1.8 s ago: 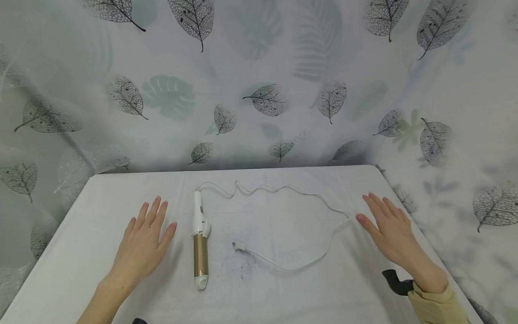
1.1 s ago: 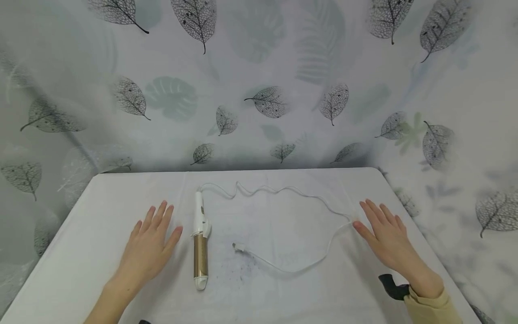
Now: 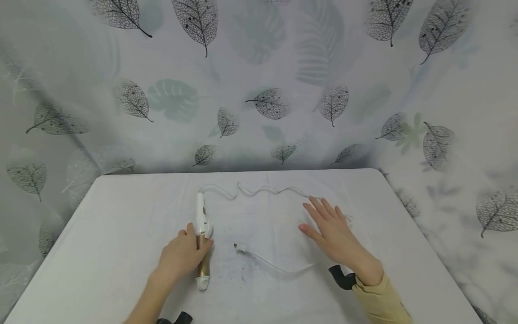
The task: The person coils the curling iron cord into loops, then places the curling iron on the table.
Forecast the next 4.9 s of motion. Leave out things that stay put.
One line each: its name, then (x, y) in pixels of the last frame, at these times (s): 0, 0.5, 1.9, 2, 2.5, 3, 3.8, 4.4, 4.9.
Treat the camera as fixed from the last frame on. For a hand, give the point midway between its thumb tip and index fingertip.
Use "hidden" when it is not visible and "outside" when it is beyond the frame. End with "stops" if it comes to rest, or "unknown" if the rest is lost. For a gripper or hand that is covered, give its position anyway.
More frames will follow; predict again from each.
white and gold curling iron: (203, 237) (204, 236) (211, 224) (212, 223) (219, 221) (220, 220) (224, 231) (226, 242) (226, 247)
white curling iron cord: (308, 195) (308, 195) (308, 195) (308, 195) (325, 198) (325, 203) (324, 208) (323, 207) (323, 204)
left hand: (203, 237) (206, 237) (213, 228) (214, 227) (220, 225) (224, 224) (216, 247) (216, 256) (215, 260)
right hand: (304, 216) (290, 205) (285, 205) (284, 205) (272, 210) (260, 219) (253, 227) (259, 228) (268, 219)

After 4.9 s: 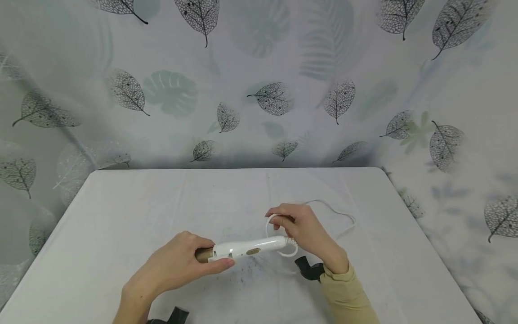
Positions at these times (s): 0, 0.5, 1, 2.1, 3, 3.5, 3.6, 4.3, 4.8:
white and gold curling iron: (227, 252) (226, 248) (220, 237) (211, 220) (206, 215) (218, 227) (220, 232) (231, 251) (231, 251)
white curling iron cord: (328, 205) (329, 201) (328, 200) (330, 201) (330, 204) (334, 203) (334, 202) (340, 202) (340, 201)
left hand: (216, 265) (218, 262) (213, 254) (204, 236) (198, 233) (209, 245) (212, 249) (218, 265) (220, 263)

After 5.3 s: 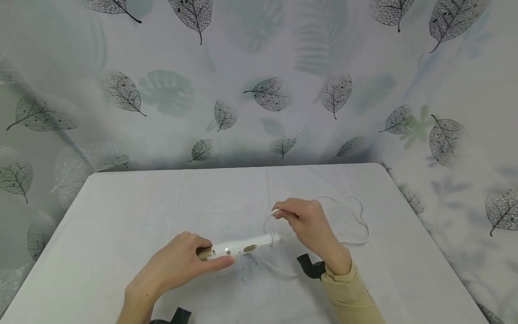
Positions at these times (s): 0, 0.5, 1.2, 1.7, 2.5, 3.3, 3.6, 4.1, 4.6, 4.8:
white and gold curling iron: (226, 249) (219, 230) (214, 214) (217, 219) (217, 218) (226, 230) (227, 233) (231, 243) (232, 248) (233, 249)
white curling iron cord: (338, 202) (341, 208) (331, 220) (349, 244) (348, 245) (352, 246) (350, 244) (353, 244) (357, 246) (352, 236)
left hand: (215, 263) (218, 245) (208, 231) (210, 235) (211, 236) (218, 247) (220, 251) (221, 259) (222, 262) (223, 264)
right hand: (277, 214) (271, 215) (267, 212) (271, 222) (271, 217) (276, 214) (279, 214) (279, 216) stops

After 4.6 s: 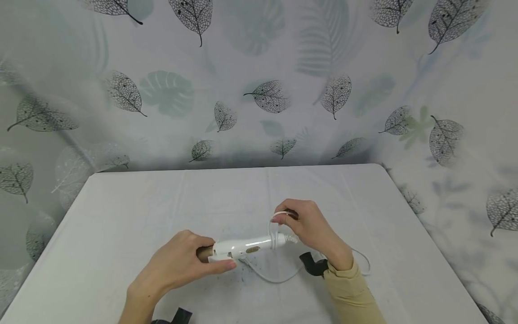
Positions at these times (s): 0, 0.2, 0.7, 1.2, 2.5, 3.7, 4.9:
white and gold curling iron: (228, 250) (228, 251) (231, 253) (229, 249) (217, 224) (223, 226) (234, 250)
white curling iron cord: (355, 251) (350, 240) (344, 234) (338, 227) (327, 217) (328, 214) (283, 216)
left hand: (217, 264) (218, 266) (220, 268) (228, 264) (212, 240) (218, 245) (224, 265)

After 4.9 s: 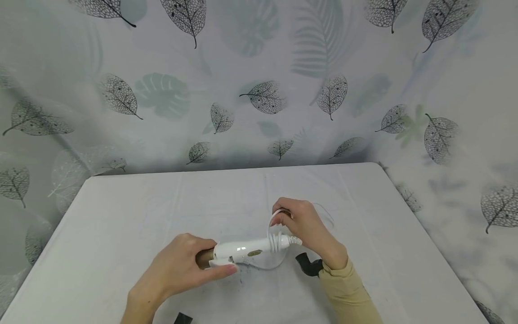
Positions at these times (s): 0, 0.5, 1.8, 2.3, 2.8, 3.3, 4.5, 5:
white and gold curling iron: (229, 253) (235, 256) (231, 236) (227, 232) (227, 229) (231, 231) (242, 252) (244, 252)
white curling iron cord: (279, 218) (278, 224) (314, 223) (264, 235) (264, 236) (271, 223) (277, 236) (274, 235)
left hand: (219, 268) (225, 270) (227, 249) (224, 245) (225, 242) (227, 244) (234, 264) (237, 265)
right hand: (275, 219) (276, 223) (266, 230) (265, 241) (276, 242) (278, 241) (281, 217) (277, 212)

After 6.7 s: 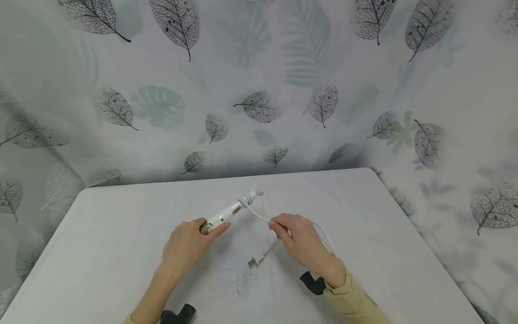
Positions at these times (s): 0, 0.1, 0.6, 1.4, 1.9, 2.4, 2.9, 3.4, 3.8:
white and gold curling iron: (218, 220) (215, 218) (213, 213) (231, 235) (241, 248) (243, 256) (242, 258) (231, 246) (223, 236)
white curling iron cord: (259, 214) (258, 214) (258, 212) (272, 219) (276, 238) (279, 248) (275, 250) (261, 232) (253, 223)
left hand: (217, 234) (215, 233) (211, 229) (226, 249) (233, 262) (235, 270) (234, 269) (231, 259) (223, 250)
right hand: (272, 229) (273, 229) (276, 226) (274, 217) (271, 215) (275, 218) (271, 223) (267, 228) (261, 230)

